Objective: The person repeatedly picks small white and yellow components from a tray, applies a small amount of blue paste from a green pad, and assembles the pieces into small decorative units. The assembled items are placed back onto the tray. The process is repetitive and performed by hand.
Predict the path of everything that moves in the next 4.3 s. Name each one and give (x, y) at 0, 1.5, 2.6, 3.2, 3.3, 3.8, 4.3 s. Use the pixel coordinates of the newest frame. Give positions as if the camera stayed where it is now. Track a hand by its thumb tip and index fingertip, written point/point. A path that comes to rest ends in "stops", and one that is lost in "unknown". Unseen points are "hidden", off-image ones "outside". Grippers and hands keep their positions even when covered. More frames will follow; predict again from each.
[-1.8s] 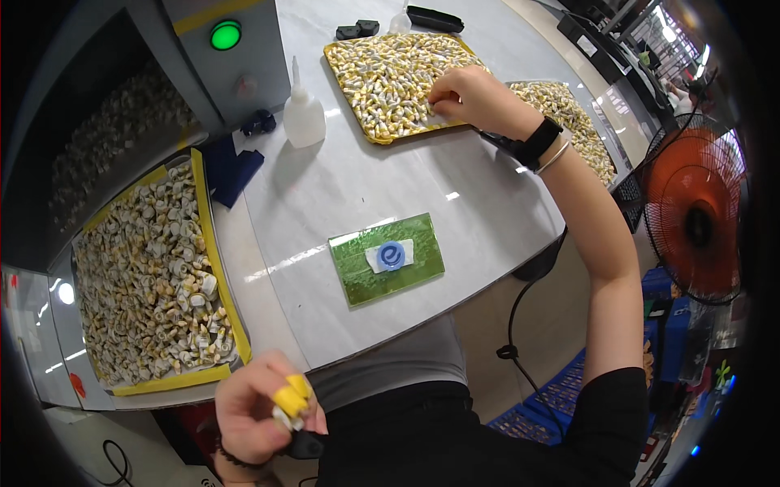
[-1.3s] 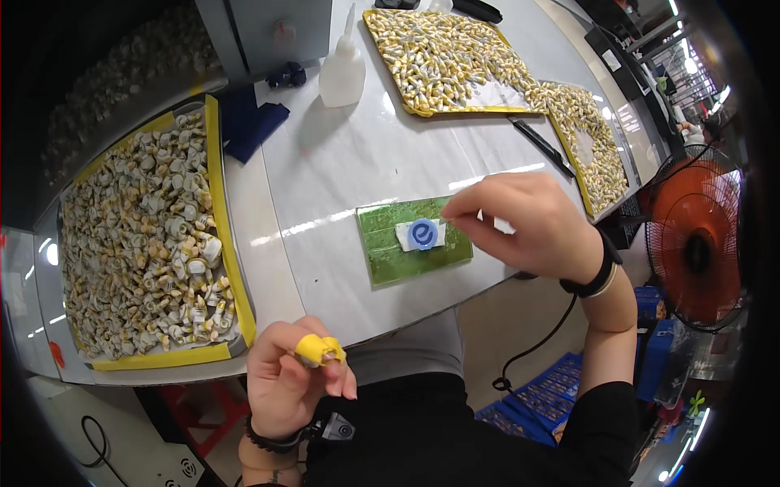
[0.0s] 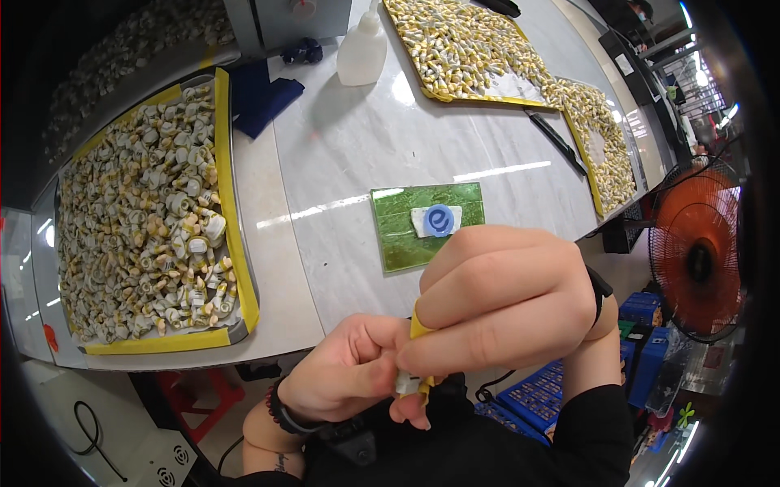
small white figurine torso: (406, 384) (356, 332) (365, 341) (409, 375) (413, 378) (423, 385) (417, 367)
small white and yellow figurine arm: hidden (373, 340) (387, 349) (439, 383) (443, 385) (453, 391) (441, 383)
left hand: (379, 363)/(421, 373) (371, 352)/(351, 311) (380, 366)/(361, 321) (431, 381)/(409, 355) (434, 383)/(413, 359) (437, 389)/(420, 364) (441, 378)/(412, 343)
right hand: (429, 350)/(423, 349) (591, 131)/(593, 126) (464, 231)/(458, 224) (460, 347)/(459, 344) (452, 354)/(458, 350) (453, 364)/(461, 358) (449, 355)/(454, 351)

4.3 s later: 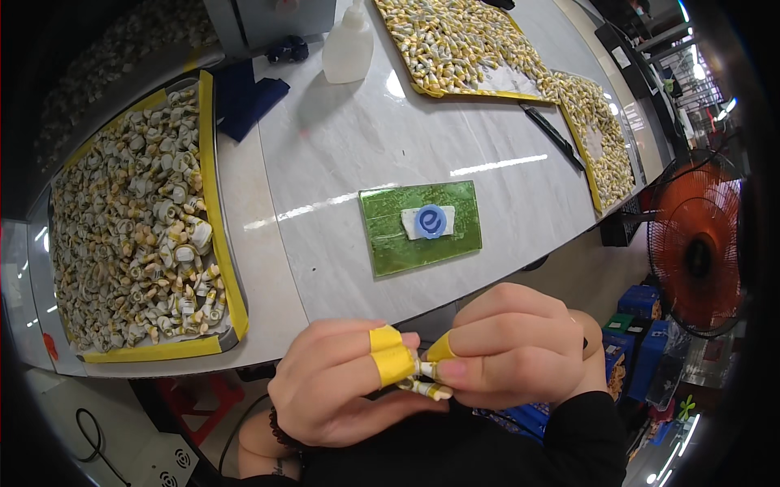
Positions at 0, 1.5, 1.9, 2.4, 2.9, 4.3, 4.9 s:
small white figurine torso: hidden hidden hidden (368, 426) (342, 372) (380, 370) (395, 368)
left hand: (435, 385)/(403, 351) (85, 103)/(85, 91) (71, 105)/(70, 88) (375, 441)/(384, 405) (351, 391)/(345, 352) (339, 357)/(401, 360) (390, 387)/(409, 349)
right hand: (441, 364)/(445, 361) (540, 330)/(541, 313) (592, 288)/(597, 275) (499, 73)/(497, 65) (513, 63)/(513, 59) (423, 340)/(409, 345) (436, 352)/(422, 344)

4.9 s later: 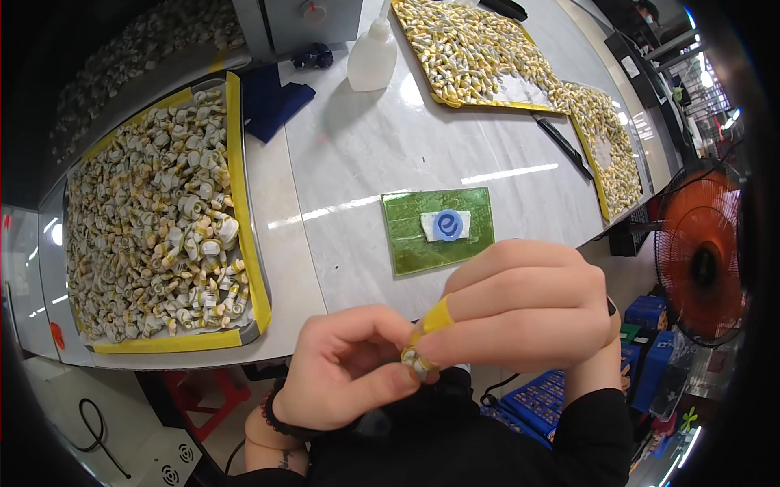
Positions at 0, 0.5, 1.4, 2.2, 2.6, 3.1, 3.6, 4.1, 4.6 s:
small white figurine torso: (413, 360) (389, 352) (369, 335) (376, 335) (417, 362) (428, 379) (429, 367) (429, 367) (437, 367)
small white and yellow figurine arm: hidden (407, 367) (386, 346) (400, 342) (446, 365) (458, 387) (458, 377) (439, 385) (452, 391)
small white and yellow figurine arm: hidden hidden hidden hidden (447, 342) (445, 363) (449, 354) (446, 365) (445, 374)
left hand: (408, 378)/(426, 343) (405, 376)/(396, 325) (380, 355)/(372, 313) (395, 362)/(370, 308) (432, 372)/(406, 345) (443, 386)/(422, 360) (448, 377)/(429, 341) (432, 393)/(440, 340) (441, 392)/(440, 363)
right hand: (453, 344)/(442, 334) (711, 171)/(716, 159) (584, 160)/(577, 151) (467, 235)/(468, 229) (468, 331)/(465, 323) (454, 358)/(467, 354) (459, 351)/(468, 342) (459, 374)/(464, 351) (457, 383)/(458, 371)

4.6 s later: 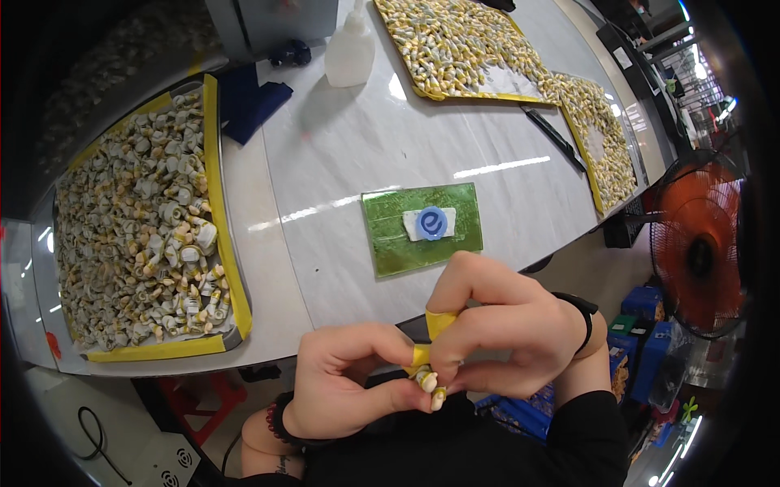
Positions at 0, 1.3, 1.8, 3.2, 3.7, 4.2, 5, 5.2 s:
small white figurine torso: hidden hidden hidden (367, 351) (396, 373) (392, 349) (349, 356) (340, 352)
small white and yellow figurine arm: hidden hidden hidden hidden hidden (407, 362) (364, 364) (357, 360)
left hand: (426, 398)/(425, 369) (77, 105)/(82, 100) (316, 455)/(329, 428) (340, 358)/(382, 326) (366, 360)/(414, 356) (406, 377)/(401, 324) (361, 389)/(345, 337) (362, 373)/(336, 333)
right hand: (443, 390)/(443, 378) (596, 199)/(606, 194) (521, 72)/(518, 68) (454, 278)/(445, 280) (412, 348)/(397, 349) (431, 344)/(419, 343) (615, 109)/(614, 96) (594, 126)/(597, 122)

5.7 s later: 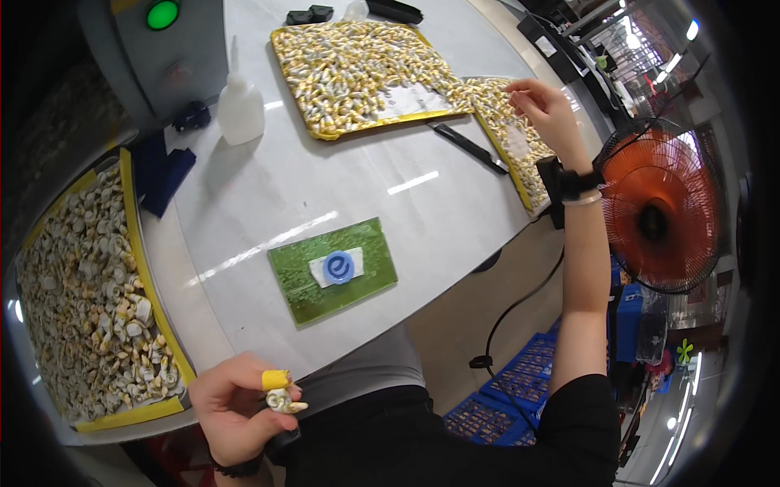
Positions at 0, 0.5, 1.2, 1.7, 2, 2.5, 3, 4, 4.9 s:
small white figurine torso: (278, 399) (281, 403) (281, 406) (280, 398) (308, 407) (327, 425) (340, 433) (333, 411) hidden
small white and yellow figurine arm: (297, 405) (302, 410) (303, 414) (302, 403) (335, 413) (355, 430) (367, 436) (353, 430) hidden
small white and yellow figurine arm: hidden (380, 291) hidden hidden hidden (335, 414) (339, 424) (344, 417) hidden
left hand: (302, 421)/(275, 384) (307, 426)/(279, 386) (306, 430)/(281, 389) (308, 417)/(277, 383) (343, 425)/(291, 393) (352, 429)/(319, 408) (363, 434)/(320, 421) (340, 431)/(334, 404) (92, 341)/(74, 289)
right hand: (515, 98)/(512, 97) (393, 297)/(369, 288) (375, 267)/(359, 262) (368, 271)/(357, 271) (369, 308)/(352, 306) (350, 406)/(348, 407) (352, 414)/(351, 411) (354, 425)/(348, 412) (434, 389)/(430, 358)

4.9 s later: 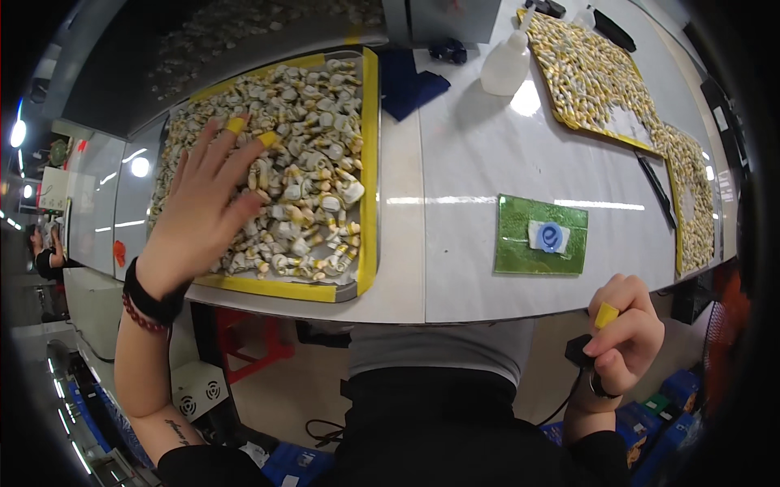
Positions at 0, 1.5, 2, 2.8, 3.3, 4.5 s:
left hand: (252, 200)/(255, 147) (284, 137)/(290, 78) (315, 187)/(321, 128) (260, 213)/(254, 148) (173, 180)/(170, 133) (182, 152)/(177, 117)
right hand: (591, 370)/(589, 347) (582, 352)/(580, 341) (587, 350)/(587, 339) (577, 342)/(577, 335) (585, 345)/(585, 333) (578, 352)/(578, 340)

